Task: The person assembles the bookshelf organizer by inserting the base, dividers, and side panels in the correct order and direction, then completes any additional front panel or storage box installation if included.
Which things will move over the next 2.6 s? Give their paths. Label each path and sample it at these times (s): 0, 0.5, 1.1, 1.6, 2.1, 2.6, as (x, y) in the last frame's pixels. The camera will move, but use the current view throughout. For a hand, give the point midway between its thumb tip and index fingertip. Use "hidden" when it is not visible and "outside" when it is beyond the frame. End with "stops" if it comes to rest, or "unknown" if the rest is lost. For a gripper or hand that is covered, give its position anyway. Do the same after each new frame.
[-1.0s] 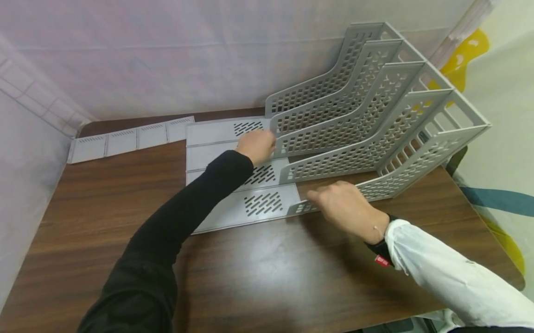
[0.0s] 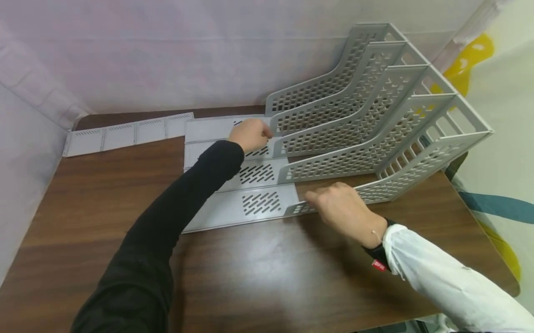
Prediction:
left hand: (269, 139) (269, 124) (268, 125) (266, 107) (270, 104) (265, 104)

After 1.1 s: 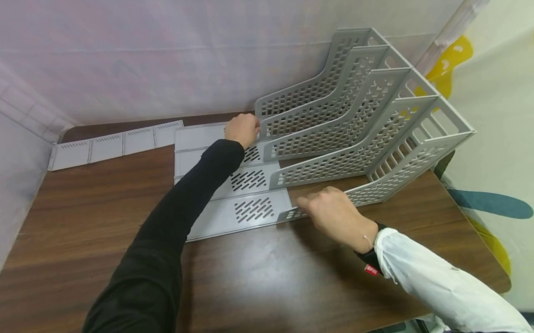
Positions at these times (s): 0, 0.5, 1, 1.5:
left hand: (258, 130) (256, 113) (259, 109) (255, 109)

